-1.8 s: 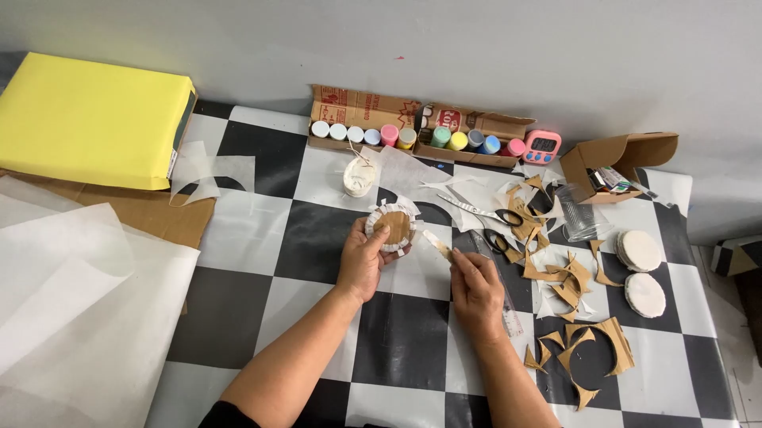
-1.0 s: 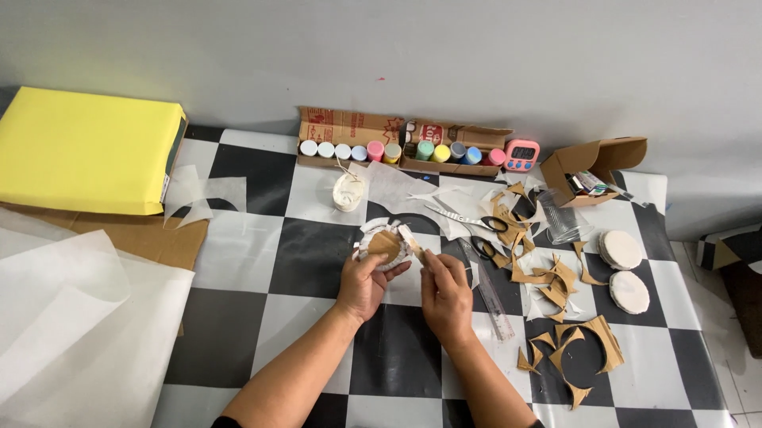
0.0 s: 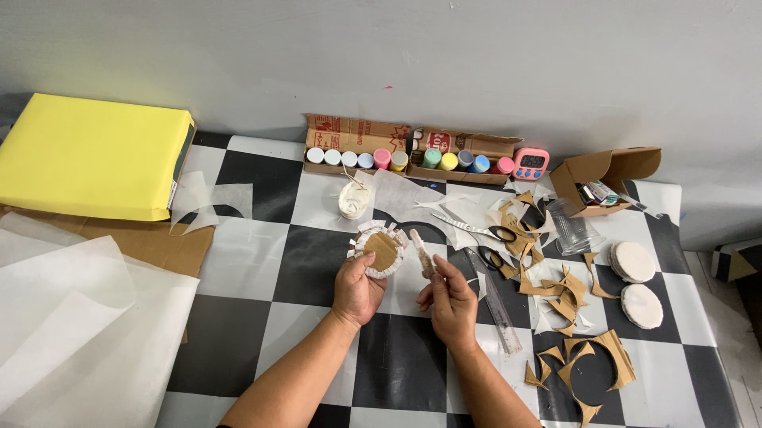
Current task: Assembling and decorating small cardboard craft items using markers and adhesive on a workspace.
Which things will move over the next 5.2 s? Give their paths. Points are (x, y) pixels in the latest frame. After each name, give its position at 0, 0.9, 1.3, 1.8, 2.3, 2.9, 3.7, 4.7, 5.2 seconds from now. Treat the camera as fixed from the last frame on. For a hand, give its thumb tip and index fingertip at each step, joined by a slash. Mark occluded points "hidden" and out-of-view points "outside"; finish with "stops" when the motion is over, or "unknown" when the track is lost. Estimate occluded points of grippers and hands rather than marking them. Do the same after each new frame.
cardboard disc with white paper fringe: (379, 250) (381, 252) (383, 252) (389, 255) (388, 255) (376, 241) (381, 244) (379, 243) (344, 231)
wooden glue spreader stick: (423, 253) (416, 253) (416, 250) (415, 251) (432, 246) (408, 257) (417, 249) (425, 244) (415, 225)
left hand: (375, 256)/(378, 240) (377, 257)/(382, 245) (379, 259)/(382, 246) (385, 263)/(388, 245) (384, 261)/(382, 236) (369, 244)/(360, 221) (379, 257)/(367, 227) (381, 256)/(366, 227) (347, 239)/(328, 227)
right hand: (439, 278)/(437, 257) (419, 278)/(423, 260) (424, 274)/(423, 255) (424, 277)/(422, 259) (438, 269)/(438, 251) (419, 280)/(416, 263) (426, 273)/(424, 256) (430, 269)/(434, 250) (416, 235)/(415, 217)

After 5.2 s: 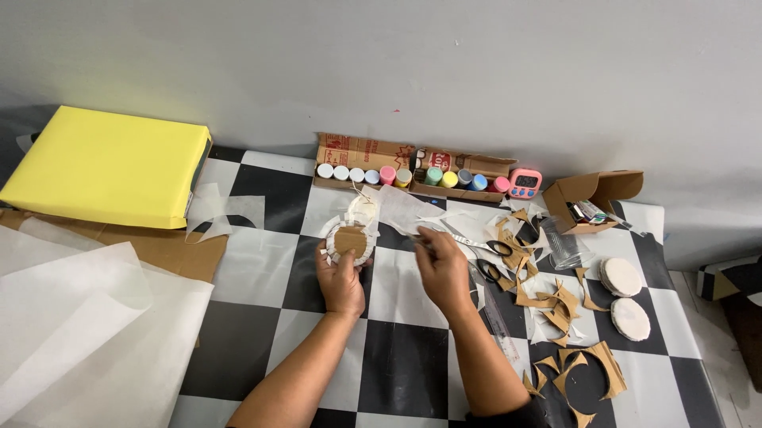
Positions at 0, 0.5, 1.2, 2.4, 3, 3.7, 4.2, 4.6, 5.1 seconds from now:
cardboard disc with white paper fringe: (350, 241) (352, 240) (382, 252) (389, 255) (385, 254) (389, 257) stops
wooden glue spreader stick: (417, 237) (375, 207) stops
left hand: (353, 249)/(335, 237) (352, 246)/(332, 234) (378, 258)/(366, 239) (383, 265)/(376, 241) (381, 260)/(368, 230) (382, 267)/(371, 236) (382, 268)/(369, 232) (387, 269)/(374, 232) (383, 272)/(374, 238)
right hand: (418, 245)/(418, 229) (376, 213)/(372, 196) (405, 259)/(401, 260) (407, 264)/(404, 266) (416, 258)/(407, 261) (413, 255)/(409, 261) (414, 259)/(412, 267) (419, 258)/(416, 263) (413, 258)/(410, 261)

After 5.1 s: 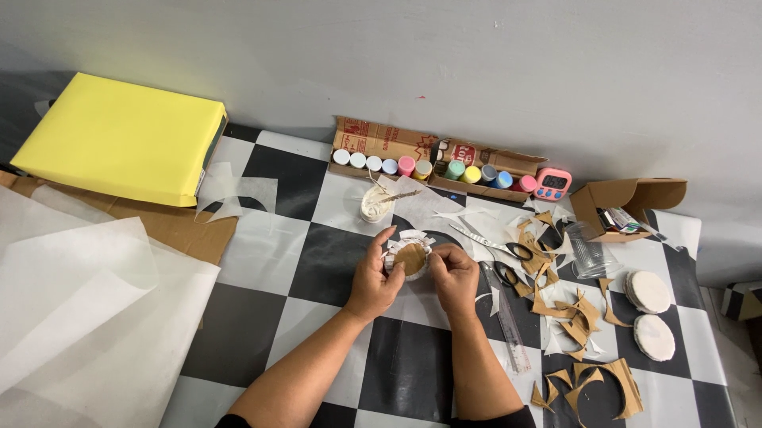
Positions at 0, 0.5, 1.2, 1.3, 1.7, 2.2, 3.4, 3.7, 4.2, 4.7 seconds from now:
right hand: (431, 256)/(427, 258) (443, 253)/(431, 258) (432, 254)/(430, 258) (432, 254)/(430, 257) (422, 258)/(430, 256) (434, 258)/(429, 263) (429, 259)/(427, 260) (431, 258)/(430, 257) (426, 259)/(431, 251) (430, 257)/(443, 233)

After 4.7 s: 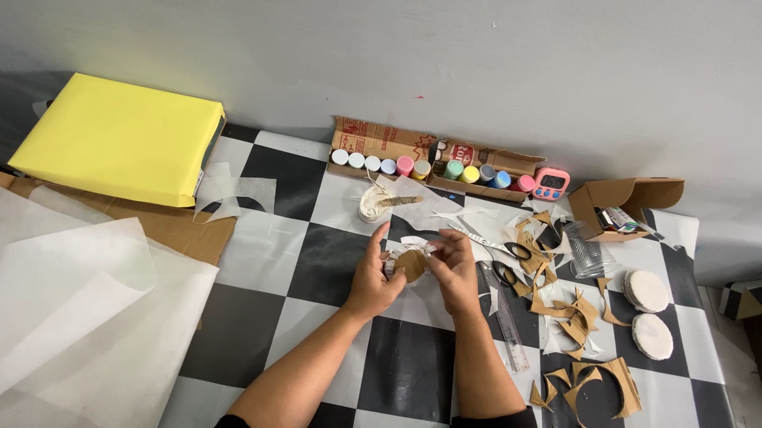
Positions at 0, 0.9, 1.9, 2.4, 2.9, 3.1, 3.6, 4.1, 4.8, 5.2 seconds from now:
cardboard disc with white paper fringe: (410, 263) (405, 246) (395, 245) (388, 244) (390, 245) (393, 250) stops
left hand: (399, 273)/(389, 223) (398, 263)/(376, 220) (407, 266)/(360, 219) (399, 260)/(357, 215) (404, 264)/(363, 217) (399, 263)/(356, 215) (405, 266)/(363, 216) (406, 268)/(367, 216) stops
right hand: (429, 257)/(442, 232) (448, 249)/(448, 234) (416, 257)/(434, 249) (422, 257)/(428, 245) (415, 254)/(410, 256) (416, 254)/(410, 256) (415, 258)/(414, 261) (425, 255)/(419, 257) (416, 255)/(418, 258) (431, 254)/(420, 254)

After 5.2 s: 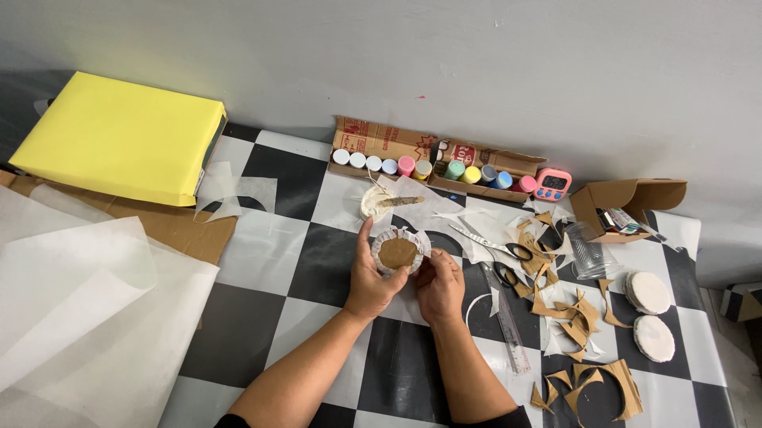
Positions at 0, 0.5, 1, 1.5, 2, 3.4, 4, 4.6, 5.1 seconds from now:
cardboard disc with white paper fringe: (398, 252) (400, 255) (403, 256) (402, 255) (402, 257) (407, 261) (408, 262) stops
left hand: (408, 271)/(372, 217) (410, 272)/(374, 216) (408, 272)/(375, 215) (410, 276)/(378, 219) (409, 275)/(379, 218) (413, 280)/(386, 221) (412, 279)/(390, 222) (412, 278)/(386, 219) (416, 287)/(397, 225)

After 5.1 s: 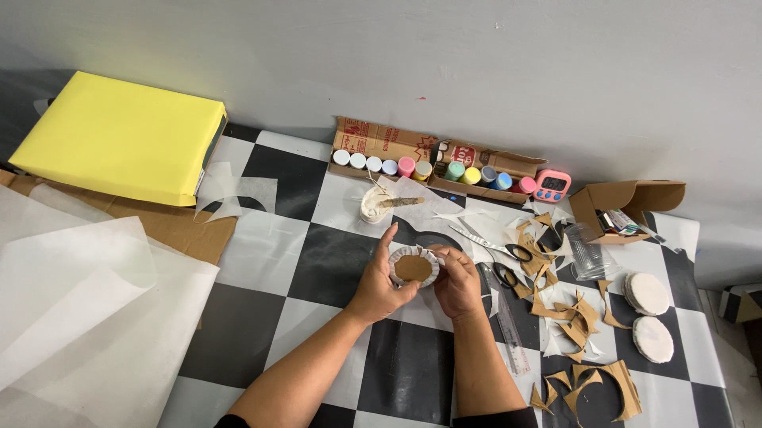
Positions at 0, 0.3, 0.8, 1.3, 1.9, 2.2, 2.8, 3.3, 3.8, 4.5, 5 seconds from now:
cardboard disc with white paper fringe: (413, 266) (411, 263) (408, 263) (407, 263) (397, 249) (397, 247) (398, 240) (405, 244) (403, 241) (407, 243) (410, 245)
left hand: (417, 288)/(398, 226) (414, 287)/(394, 227) (415, 285)/(395, 226) (413, 283)/(394, 225) (405, 269)/(374, 216) (394, 255)/(376, 219) (390, 249)/(384, 219) (397, 254)/(398, 229) (393, 251)/(400, 231) (409, 260)/(405, 257) (413, 258)/(411, 265)
right hand: (438, 256)/(433, 259) (437, 253)/(432, 260) (429, 255)/(430, 257) (423, 259)/(429, 257) (436, 256)/(425, 252) (427, 258)/(418, 255) (401, 266)/(407, 253) (411, 260)/(409, 260) (408, 258)/(409, 264) (412, 260)/(416, 267) (413, 260)/(417, 260)

